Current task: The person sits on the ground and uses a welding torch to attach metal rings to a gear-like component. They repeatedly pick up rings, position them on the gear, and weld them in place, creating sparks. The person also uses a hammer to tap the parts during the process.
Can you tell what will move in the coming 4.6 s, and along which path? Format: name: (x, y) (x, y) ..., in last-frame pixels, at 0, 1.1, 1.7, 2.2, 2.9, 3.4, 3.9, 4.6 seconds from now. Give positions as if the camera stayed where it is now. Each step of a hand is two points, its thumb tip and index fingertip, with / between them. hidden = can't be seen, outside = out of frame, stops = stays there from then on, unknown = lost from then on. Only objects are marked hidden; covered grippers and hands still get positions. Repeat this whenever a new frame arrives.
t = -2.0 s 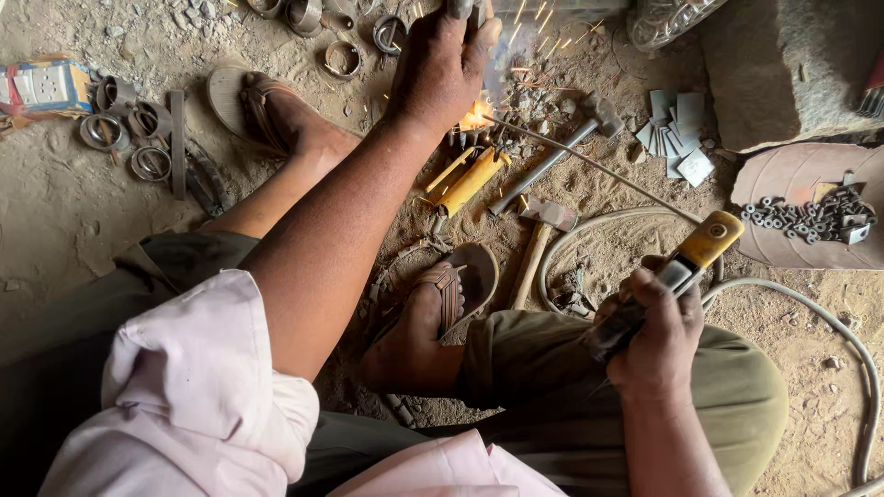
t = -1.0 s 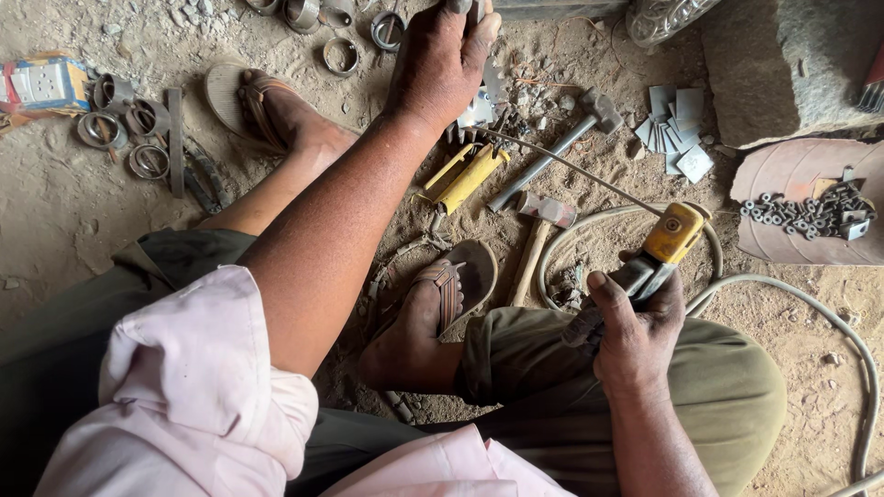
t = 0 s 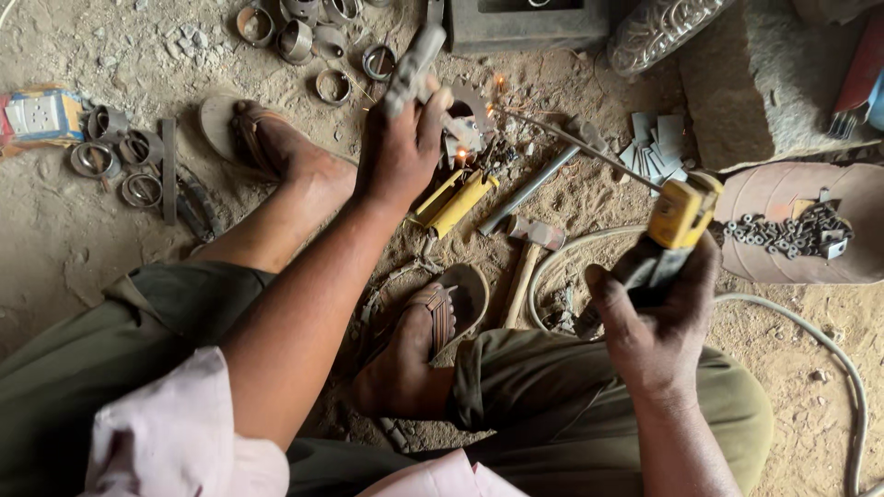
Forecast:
yellow and black welding electrode holder: (660, 251) (580, 230) (599, 236) (659, 239) (718, 248) (619, 226) (574, 221) (575, 232)
dark all-metal hammer: (431, 97) (403, 122) (402, 118) (393, 100) (387, 197) (368, 255) (394, 284) (394, 284)
metal ring with inner ring: (105, 124) (105, 124) (105, 124) (105, 124) (105, 124) (105, 124) (105, 124) (133, 128)
left hand: (441, 93)/(433, 86) (426, 123)/(426, 122) (427, 118)/(423, 116) (414, 105)/(412, 92) (402, 181)/(397, 174) (382, 237)/(379, 241) (278, 129)/(256, 113) (138, 128)/(139, 122)
right hand: (597, 275)/(662, 229) (528, 262)/(578, 200) (540, 266)/(598, 212) (595, 255)/(655, 224) (654, 235)/(703, 244) (593, 239)/(622, 229) (562, 230)/(600, 223) (546, 209)/(588, 186)

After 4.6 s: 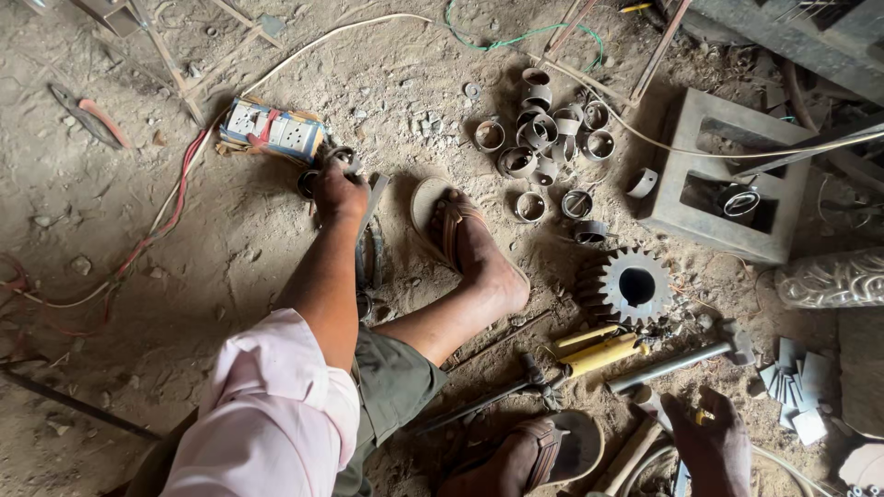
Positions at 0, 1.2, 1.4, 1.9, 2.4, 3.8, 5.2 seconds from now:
yellow and black welding electrode holder: (693, 439) (730, 457) (730, 457) (730, 457) (730, 457) (730, 457) outside
metal ring with inner ring: (344, 162) (630, 320) (629, 317) (633, 316) (633, 314) (625, 307) (627, 294)
left hand: (347, 163)/(347, 157) (596, 316)/(609, 310) (598, 318)/(606, 303) (601, 314)/(606, 302) (596, 310)/(600, 304) (557, 318)/(555, 310) (618, 310)/(610, 282)
right hand: (665, 398)/(709, 393) (649, 334)/(645, 326) (644, 327)/(641, 323) (645, 327)/(645, 330) (651, 326)/(652, 326) (737, 371)/(746, 371) outside

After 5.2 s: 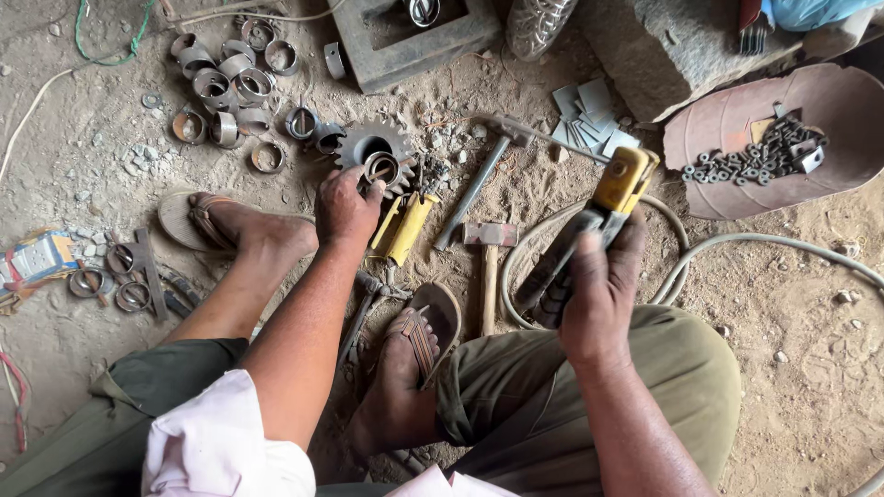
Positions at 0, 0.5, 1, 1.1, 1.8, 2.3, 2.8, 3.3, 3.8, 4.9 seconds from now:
yellow and black welding electrode holder: (597, 225) (549, 244) (545, 241) (547, 240) (545, 238) (547, 237) (546, 236) (539, 237) (541, 242) (524, 247)
right hand: (560, 241)/(606, 198) (501, 273)/(546, 227) (496, 271)/(544, 216) (498, 269)/(544, 218) (503, 269)/(542, 228) (496, 266)/(537, 226) (496, 265)/(538, 220) (495, 266)/(536, 217) (494, 276)/(541, 218) (481, 285)/(519, 218)

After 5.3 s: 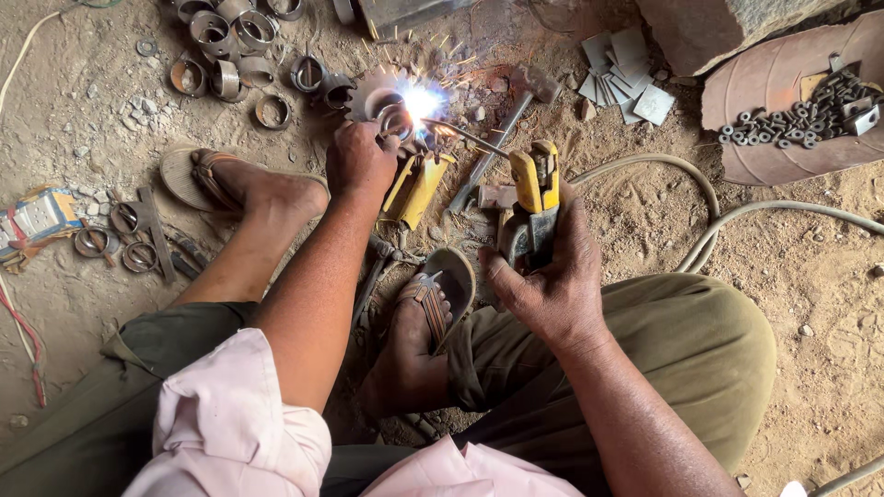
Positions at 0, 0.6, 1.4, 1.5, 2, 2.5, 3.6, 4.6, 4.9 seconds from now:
yellow and black welding electrode holder: (535, 214) (624, 204) (593, 200) (593, 199) (590, 198) (620, 193) (397, 315) (391, 303) (389, 302)
left hand: (398, 140)/(381, 135) (395, 140)/(379, 129) (399, 143)/(380, 132) (398, 143)/(379, 131) (399, 140)/(387, 134) (395, 141)/(380, 132) (266, 220)/(250, 226) (292, 225)/(272, 228) (295, 225)/(274, 229)
right hand: (490, 254)/(535, 176) (588, 200)/(620, 181) (557, 201)/(585, 190) (557, 201)/(586, 191) (551, 203)/(581, 193) (574, 198)/(609, 180) (399, 340)/(366, 279) (391, 326)/(354, 272) (392, 323)/(352, 271)

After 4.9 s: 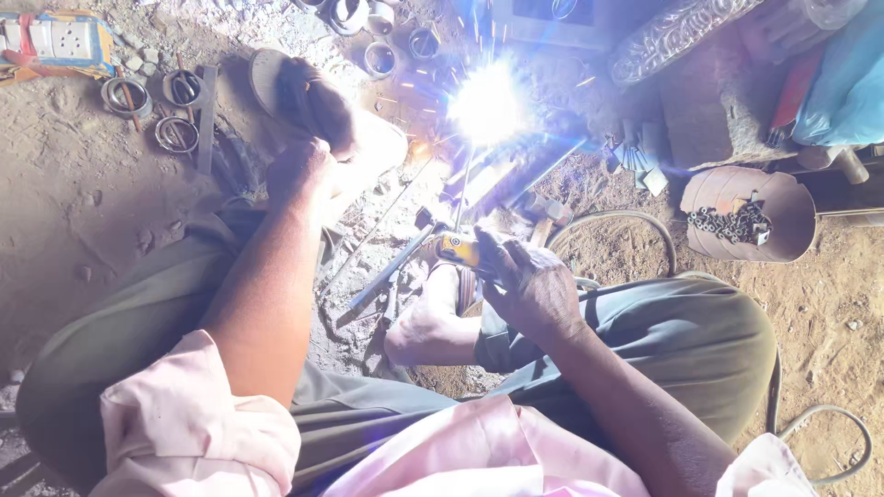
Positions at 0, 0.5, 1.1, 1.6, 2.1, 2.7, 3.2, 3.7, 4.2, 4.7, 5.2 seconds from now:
yellow and black welding electrode holder: (488, 262) (489, 258) (490, 258) (495, 259) (543, 260) (564, 246) (585, 243) stops
square metal plate: (655, 182) (655, 182) (655, 182) (655, 182) (655, 182) (655, 182) (655, 182) (665, 176) (521, 120) (515, 109) (516, 105)
left hand: (363, 162)/(321, 157) (365, 161)/(323, 156) (365, 162)/(323, 156) (367, 159)/(324, 157) (352, 155)/(319, 146) (341, 151)/(301, 143) (342, 163)/(299, 167) (432, 135)/(422, 103) (510, 145)/(505, 104) (490, 141)/(493, 99) (487, 137)/(495, 91)
right hand: (485, 282)/(480, 222) (484, 284)/(483, 220) (483, 283)/(483, 220) (488, 280)/(486, 219) (505, 271)/(526, 212) (539, 241)/(553, 237) (663, 213)/(677, 200) (647, 191)/(672, 180) (522, 143)/(517, 142) (512, 144)/(513, 147) (511, 145)/(510, 147)

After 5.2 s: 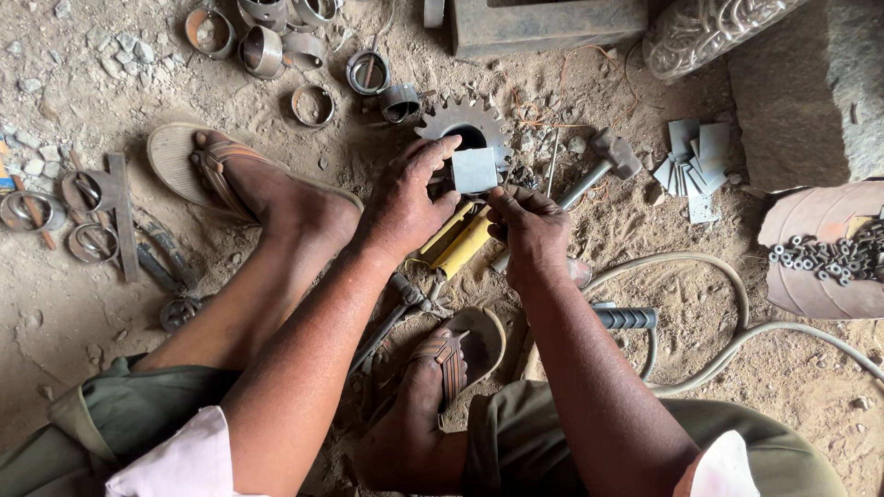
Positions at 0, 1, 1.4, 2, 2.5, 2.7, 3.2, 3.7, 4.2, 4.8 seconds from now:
yellow and black welding electrode holder: (602, 319) (602, 319) (602, 319) (602, 319) (602, 319) (602, 319) (593, 305) outside (729, 346) (717, 356)
dark all-metal hammer: (384, 326) (384, 326) (384, 326) (384, 326) (384, 326) (383, 319) (377, 270) (461, 79) (462, 88) (483, 71)
square metal plate: (474, 170) (473, 171) (473, 173) (469, 176) (494, 176) stops
left hand: (456, 194)/(456, 136) (456, 196)/(455, 139) (455, 197)/(454, 137) (453, 197)/(452, 139) (393, 305)/(377, 281) (386, 324)/(375, 309) (389, 252)/(382, 243) (483, 79)/(473, 70) (485, 84)/(466, 71) (505, 71)/(501, 37)
right hand: (497, 192)/(497, 192) (496, 193)/(494, 195) (496, 192)/(495, 194) (494, 193)/(493, 195) (598, 219)/(621, 221) (567, 267)/(620, 262) (570, 299)/(574, 291) outside (633, 347)/(693, 302) (612, 353)/(684, 284)

